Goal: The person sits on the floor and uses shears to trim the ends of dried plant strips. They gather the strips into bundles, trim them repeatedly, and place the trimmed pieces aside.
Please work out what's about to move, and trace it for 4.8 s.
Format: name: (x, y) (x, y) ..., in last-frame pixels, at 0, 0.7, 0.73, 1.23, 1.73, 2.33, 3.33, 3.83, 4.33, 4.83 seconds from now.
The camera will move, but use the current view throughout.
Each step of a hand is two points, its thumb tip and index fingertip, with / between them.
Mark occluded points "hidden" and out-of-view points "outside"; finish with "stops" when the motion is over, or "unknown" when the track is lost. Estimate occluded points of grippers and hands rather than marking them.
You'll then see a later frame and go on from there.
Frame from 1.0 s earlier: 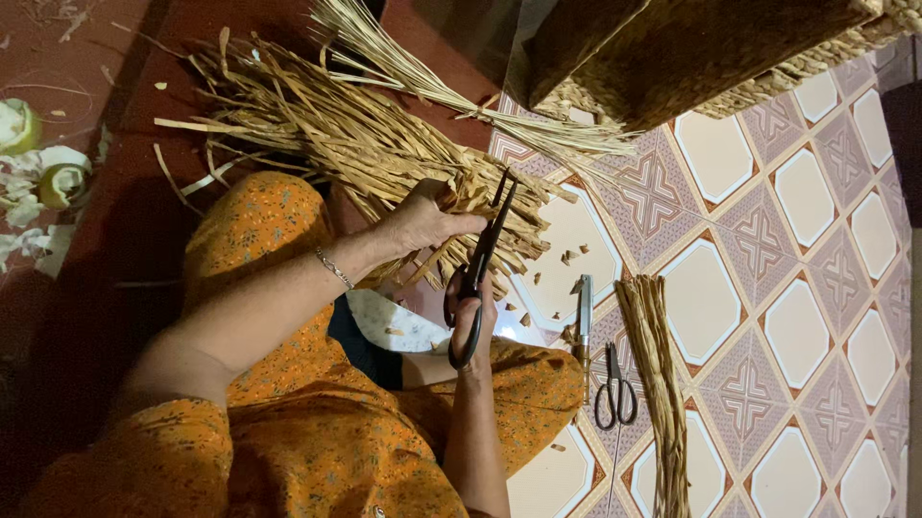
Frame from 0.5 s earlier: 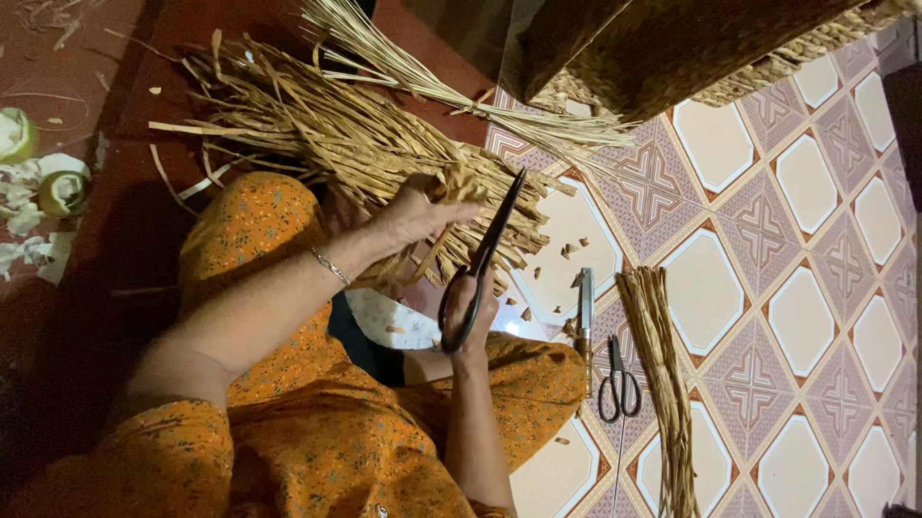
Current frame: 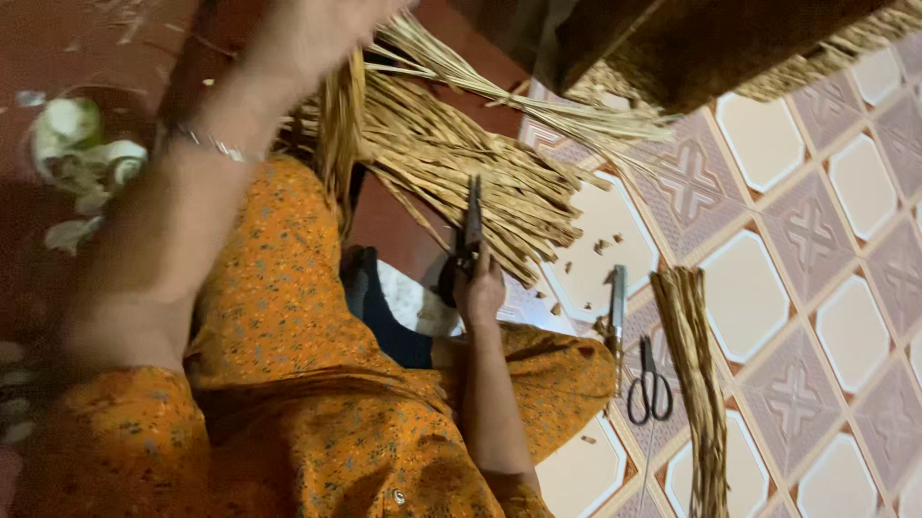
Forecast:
large black shears: (470, 245) (465, 264) (465, 264) (465, 264) (465, 264) (465, 264) (465, 264) (456, 262) (489, 270) (581, 281)
thick bundle of dried brown strips: (340, 122) (223, 6) (267, 8) (537, 208) (734, 320) (692, 417) (707, 406) stops
left hand: (385, 14)/(363, 53) (283, 22)/(261, 36) (293, 28)/(271, 40) (498, 95)/(473, 87) (652, 156)/(626, 150) (666, 322)/(651, 315) (469, 193)/(470, 188) (446, 186)/(451, 182) (449, 185)/(450, 180) (433, 245)/(415, 237)
right hand: (459, 266)/(484, 239) (451, 226)/(488, 193) (448, 220)/(494, 177) (439, 217)/(472, 153) (700, 393)/(714, 373) (699, 506)/(703, 504) (597, 343)/(613, 334) (453, 299)/(466, 275) (476, 287)/(482, 279) (578, 293)/(557, 281)

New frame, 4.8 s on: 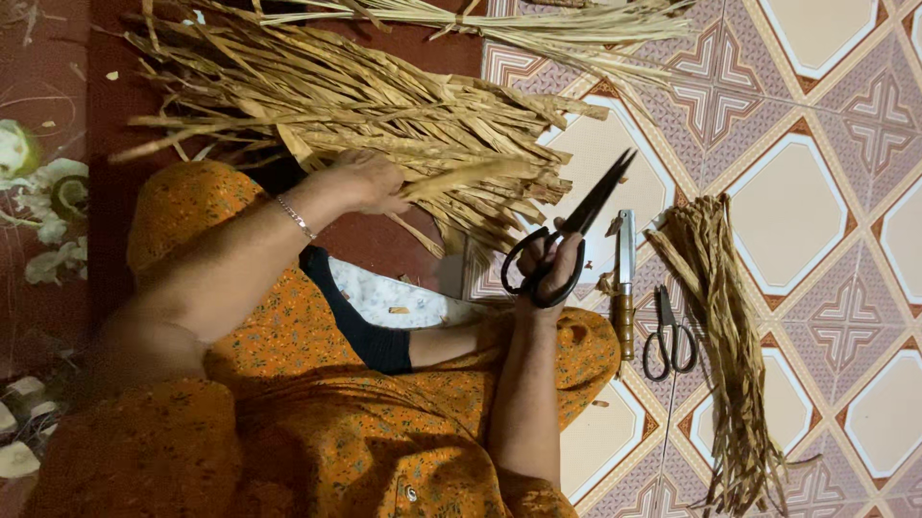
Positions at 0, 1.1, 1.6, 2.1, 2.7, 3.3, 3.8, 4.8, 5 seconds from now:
large black shears: (569, 233) (513, 220) (508, 224) (516, 227) (623, 271) (527, 228) (520, 230) (600, 249) (597, 245)
small bunch of dried brown strips: (411, 187) (455, 182) (463, 190) (465, 197) (448, 217) (463, 208) (467, 208) (432, 185) (432, 179)
left hand: (404, 204)/(383, 199) (498, 162)/(496, 171) (503, 172)/(499, 173) (507, 183)/(504, 186) (488, 215)/(490, 192) (512, 180)/(502, 184) (515, 181)/(497, 188) (497, 173)/(497, 168) (503, 164)/(503, 164)
right hand: (576, 238)/(552, 224) (513, 240)/(500, 202) (507, 244)/(492, 206) (510, 244)/(489, 214) (634, 278)/(606, 244) (530, 238)/(511, 212) (513, 241)/(502, 225) (604, 257)/(578, 227) (591, 254)/(570, 226)

